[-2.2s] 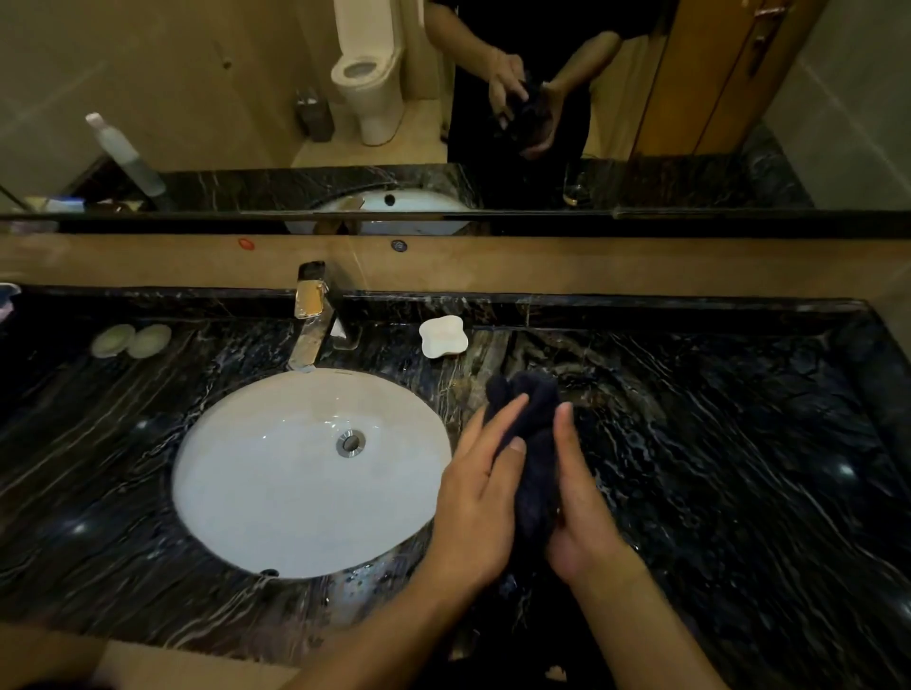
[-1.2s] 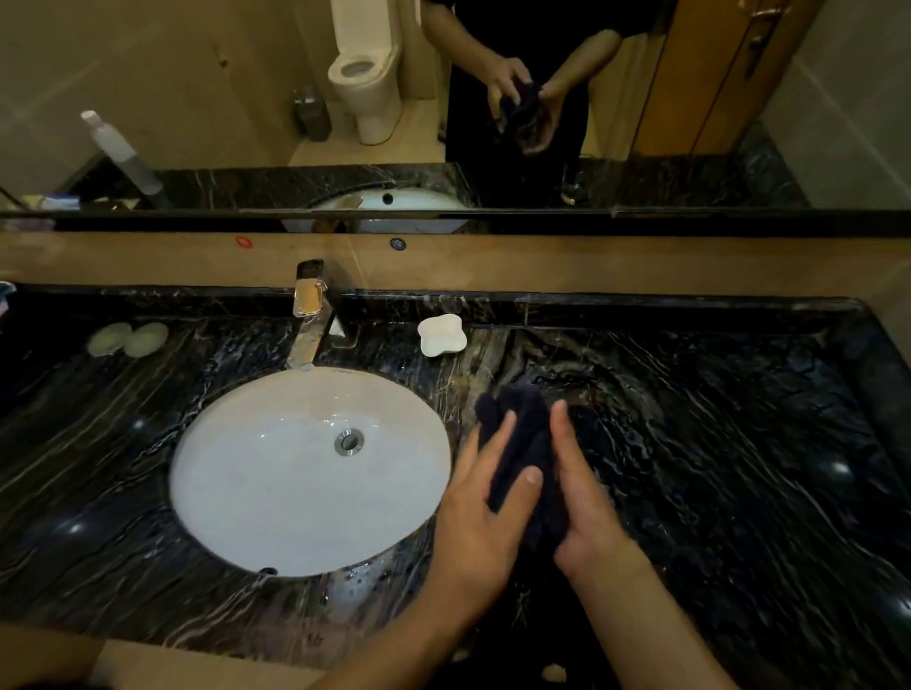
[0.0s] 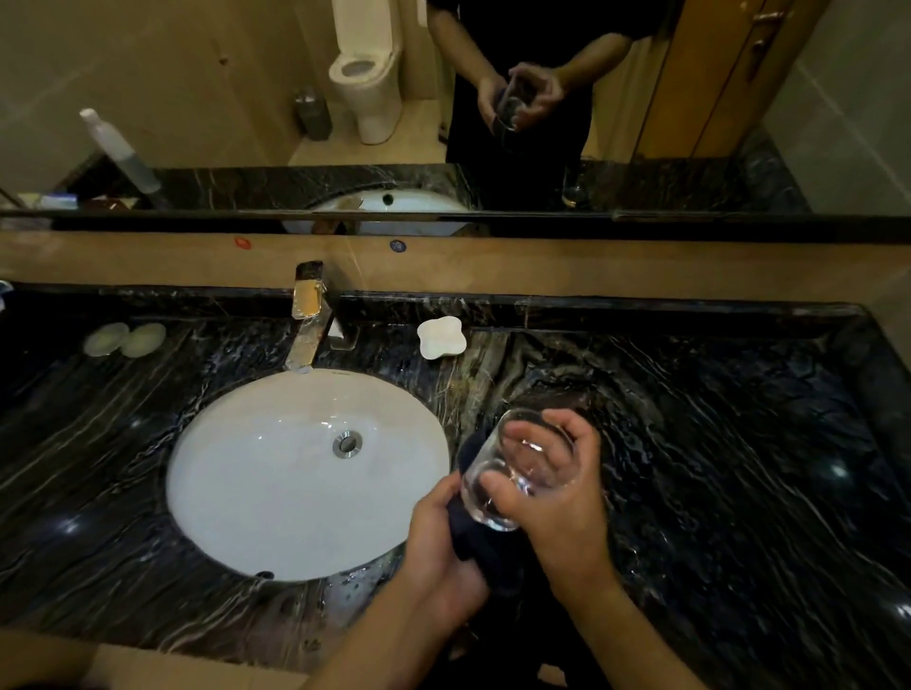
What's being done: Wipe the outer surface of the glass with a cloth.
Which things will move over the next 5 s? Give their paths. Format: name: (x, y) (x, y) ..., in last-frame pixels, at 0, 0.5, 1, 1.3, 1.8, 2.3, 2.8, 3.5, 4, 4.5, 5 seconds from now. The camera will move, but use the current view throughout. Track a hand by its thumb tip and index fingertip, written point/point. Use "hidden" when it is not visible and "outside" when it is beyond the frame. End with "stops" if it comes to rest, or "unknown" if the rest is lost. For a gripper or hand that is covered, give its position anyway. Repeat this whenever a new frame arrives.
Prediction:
dark navy cloth: (481, 538) (443, 566) (391, 540) (375, 494) (392, 519) (415, 600) (505, 669) outside outside outside (536, 650)
clear drinking glass: (515, 469) (509, 516) (522, 493) (504, 503) stops
clear drinking glass: hidden hidden (636, 562) (636, 562) (636, 562) (635, 549) (631, 648) outside (575, 668) (574, 645) (584, 622)
left hand: (480, 472)/(522, 468) (476, 517)/(510, 516) (389, 501)/(426, 502) (366, 470)/(391, 477) (389, 504)/(421, 484) (430, 583)/(434, 561) (503, 663)/(503, 630) outside outside outside outside/(606, 653)
right hand: (479, 487)/(534, 420) (464, 562)/(501, 464) (476, 512)/(528, 459) (461, 527)/(506, 475) (512, 571)/(552, 554) (583, 563)/(646, 532) outside/(651, 620) outside/(560, 639) outside/(596, 634) (611, 599)/(584, 620) (609, 651)/(609, 583)

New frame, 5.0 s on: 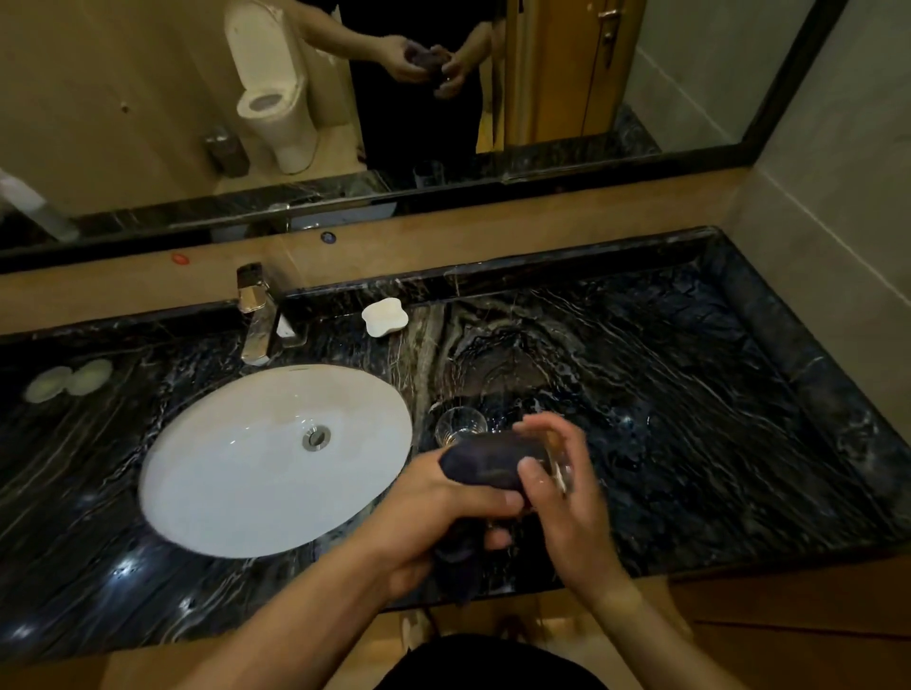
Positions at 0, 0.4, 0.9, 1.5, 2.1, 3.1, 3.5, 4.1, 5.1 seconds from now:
dark navy cloth: (478, 477) (524, 523) (466, 495) (505, 494) (508, 494) (442, 503) (519, 521) (495, 500) (474, 523)
clear drinking glass: (518, 465) (519, 490) (499, 463) (518, 489) (515, 497) (486, 457) (514, 507) (499, 493) (486, 511)
left hand: (521, 513)/(528, 465) (532, 534)/(560, 484) (521, 496)/(529, 451) (511, 527)/(527, 483) (488, 538)/(529, 514) (492, 466)/(498, 447) (518, 546)/(540, 514) (519, 539)/(522, 485) (481, 543)/(500, 494)
right hand: (527, 456)/(524, 419) (519, 431)/(508, 452) (528, 441)/(516, 400) (521, 426)/(494, 439) (496, 432)/(483, 493) (500, 448)/(489, 415) (505, 446)/(487, 475) (512, 430)/(495, 455) (478, 451)/(466, 451)

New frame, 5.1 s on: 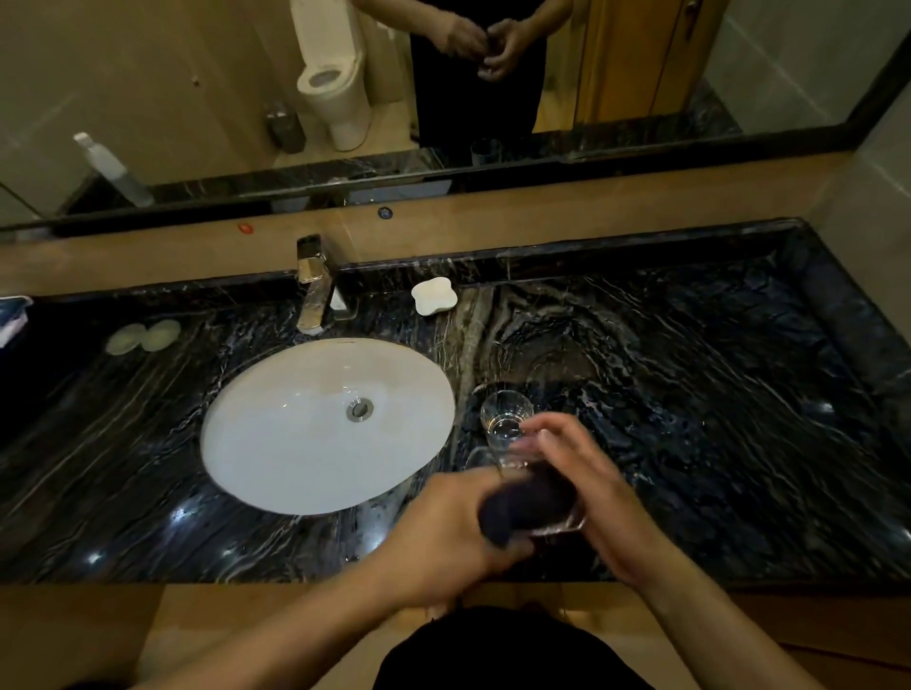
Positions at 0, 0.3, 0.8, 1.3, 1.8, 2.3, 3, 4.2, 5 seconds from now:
dark navy cloth: (524, 505) (512, 488) (496, 482) (454, 432) (514, 421) (538, 434) (528, 397) (513, 450) (524, 450)
clear drinking glass: (534, 495) (527, 484) (513, 478) (555, 476) (560, 421) (578, 454) (563, 457) (559, 455) (569, 455)
left hand: (530, 525)/(553, 479) (534, 532)/(549, 477) (515, 524)/(517, 487) (474, 460)/(477, 416) (558, 465)/(541, 404) (548, 467)/(554, 419) (542, 432)/(533, 379) (520, 467)/(510, 412) (550, 478)/(525, 413)
right hand: (533, 434)/(518, 434) (531, 429)/(521, 440) (499, 533)/(481, 420) (535, 513)/(528, 409) (537, 401)/(534, 387) (583, 392)/(529, 386) (553, 385)/(523, 384) (556, 385)/(498, 403) (574, 365)/(501, 397)

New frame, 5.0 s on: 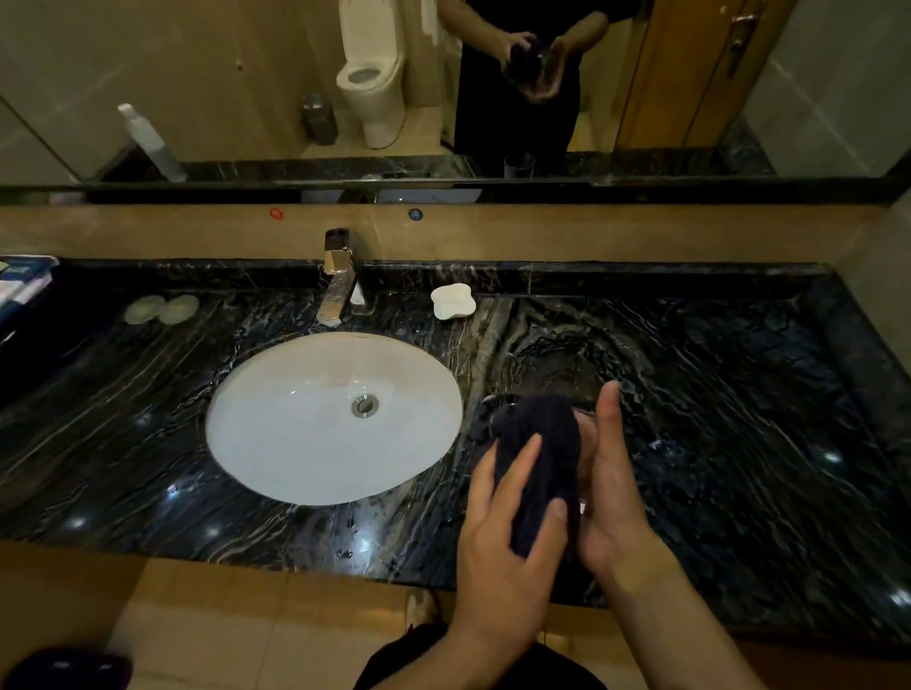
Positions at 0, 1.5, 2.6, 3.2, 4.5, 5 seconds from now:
dark navy cloth: (541, 467) (523, 463) (530, 465) (489, 446) (521, 480) (525, 456)
clear drinking glass: (582, 477) hidden hidden (527, 468) (562, 436) (558, 459)
left hand: (564, 497)/(546, 429) (532, 437)/(539, 394) (542, 484)/(540, 429) (480, 400)/(499, 393) (509, 467)/(517, 429) (526, 433)/(533, 403)
right hand: (598, 387)/(518, 410) (543, 413)/(506, 415) (565, 403)/(496, 421) (547, 423)/(497, 430) (567, 401)/(502, 418) (546, 394)/(497, 404)

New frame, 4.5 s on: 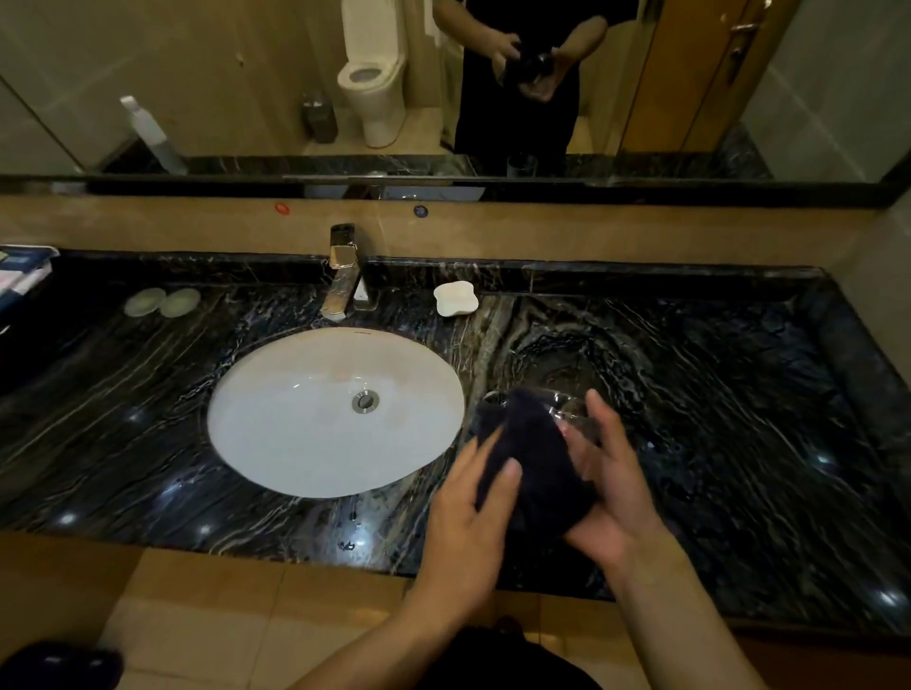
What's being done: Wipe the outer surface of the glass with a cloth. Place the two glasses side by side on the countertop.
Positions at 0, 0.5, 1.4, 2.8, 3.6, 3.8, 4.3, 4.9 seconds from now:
dark navy cloth: (530, 469) (534, 446) (490, 541) (509, 311) (497, 311) stops
clear drinking glass: hidden hidden (518, 423) (518, 423) (518, 423) (518, 426) (440, 584) outside
clear drinking glass: (569, 427) (567, 448) (561, 496) (615, 432) (590, 486) (591, 511) (602, 644) outside
left hand: (519, 455)/(527, 418) (536, 423)/(543, 394) (498, 466)/(542, 484) (496, 323)/(508, 290) (518, 467)/(528, 400) (525, 469)/(524, 409) (478, 627)/(445, 538) outside
right hand: (576, 393)/(510, 409) (556, 384)/(505, 396) (511, 547)/(548, 432) (570, 441)/(622, 408) (550, 488)/(603, 456) (549, 510)/(604, 476) (549, 680)/(600, 587) outside/(360, 684)

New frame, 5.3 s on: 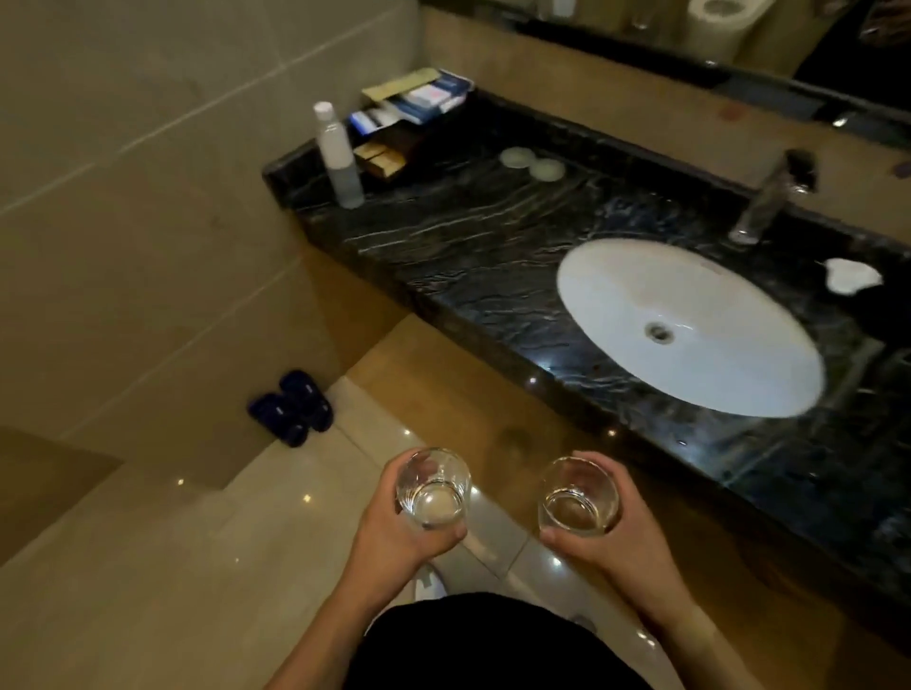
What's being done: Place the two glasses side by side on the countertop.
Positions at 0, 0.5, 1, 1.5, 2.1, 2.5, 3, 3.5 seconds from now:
clear drinking glass: (433, 488) (329, 421) (362, 286) (404, 214) (423, 154) (439, 150) (483, 138) (520, 123)
clear drinking glass: (578, 499) (441, 408) (449, 270) (485, 213) (477, 168) (480, 170) (525, 151) (553, 126)
left hand: (470, 537)/(439, 458) (364, 458)/(329, 395) (387, 320)/(359, 270) (422, 244)/(403, 203) (428, 179)/(434, 150) (438, 181)/(450, 141) (484, 168)/(490, 130) (522, 147)/(525, 118)
right hand: (544, 553)/(571, 463) (411, 454)/(435, 381) (425, 307)/(442, 250) (456, 241)/(480, 195) (444, 174)/(486, 159) (449, 179)/(491, 159) (495, 159)/(535, 143) (529, 134)/(564, 115)

